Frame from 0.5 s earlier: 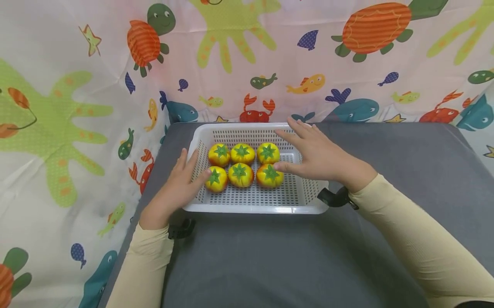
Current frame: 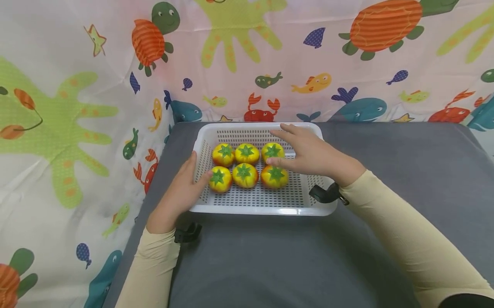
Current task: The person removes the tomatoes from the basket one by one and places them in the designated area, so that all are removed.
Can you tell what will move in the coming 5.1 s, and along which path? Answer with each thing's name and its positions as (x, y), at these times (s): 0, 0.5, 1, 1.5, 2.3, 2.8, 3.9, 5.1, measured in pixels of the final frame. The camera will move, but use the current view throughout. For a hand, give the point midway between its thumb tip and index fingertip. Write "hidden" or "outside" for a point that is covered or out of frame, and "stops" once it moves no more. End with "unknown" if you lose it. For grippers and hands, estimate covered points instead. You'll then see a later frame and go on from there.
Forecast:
yellow-red tomato with green stem: (275, 176) (275, 176) (272, 176) (273, 176) (273, 180) (273, 179) (281, 170) (319, 146)
right hand: (272, 148) (267, 161) (267, 173) (269, 177) (272, 182) (272, 181) (278, 172) (317, 147)

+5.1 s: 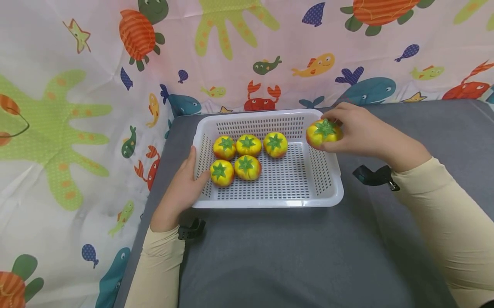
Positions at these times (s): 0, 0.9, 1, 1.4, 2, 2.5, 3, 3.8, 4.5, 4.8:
yellow-red tomato with green stem: (323, 134) (355, 128) (355, 129) (349, 136) (345, 142) stops
right hand: (320, 136) (352, 127) (351, 129) (347, 136) (343, 142) (341, 143) (342, 145) (347, 143) (347, 135) (343, 126)

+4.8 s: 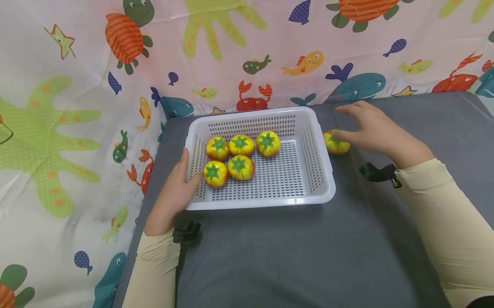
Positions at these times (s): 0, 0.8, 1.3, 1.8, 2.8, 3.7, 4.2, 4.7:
right hand: (334, 123) (313, 109) (294, 114) (278, 124) (270, 141) (269, 146) (267, 143) (264, 139)

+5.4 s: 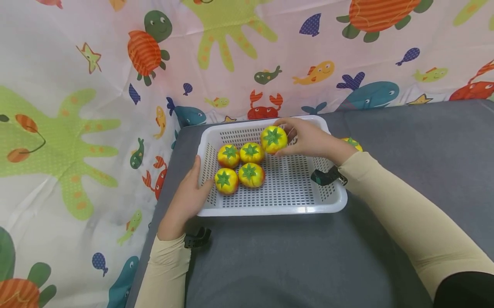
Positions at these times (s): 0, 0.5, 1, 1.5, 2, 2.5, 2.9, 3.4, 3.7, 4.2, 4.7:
yellow-red tomato with green stem: (274, 139) (274, 147) (286, 143) (305, 135) (327, 127) (345, 126) (359, 130) (378, 133) (379, 138) (378, 146) (377, 148)
right hand: (276, 142) (276, 150) (289, 146) (308, 137) (329, 129) (348, 126) (361, 130) (380, 132) (381, 138) (381, 146) (380, 148)

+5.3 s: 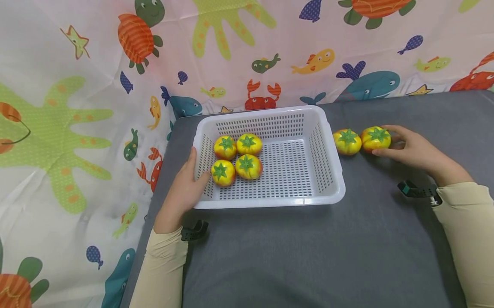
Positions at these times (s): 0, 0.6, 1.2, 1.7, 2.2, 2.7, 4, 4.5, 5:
right hand: (378, 139) (382, 142) (383, 143) (388, 129) (371, 123) (349, 119) (301, 123) (284, 125) (272, 128)

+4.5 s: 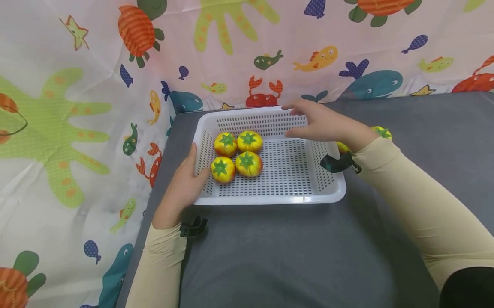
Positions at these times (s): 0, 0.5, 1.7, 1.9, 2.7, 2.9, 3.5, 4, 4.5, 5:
right hand: (286, 123) (274, 125) (248, 127) (248, 130) (250, 143) (250, 143) (252, 141) (254, 138) stops

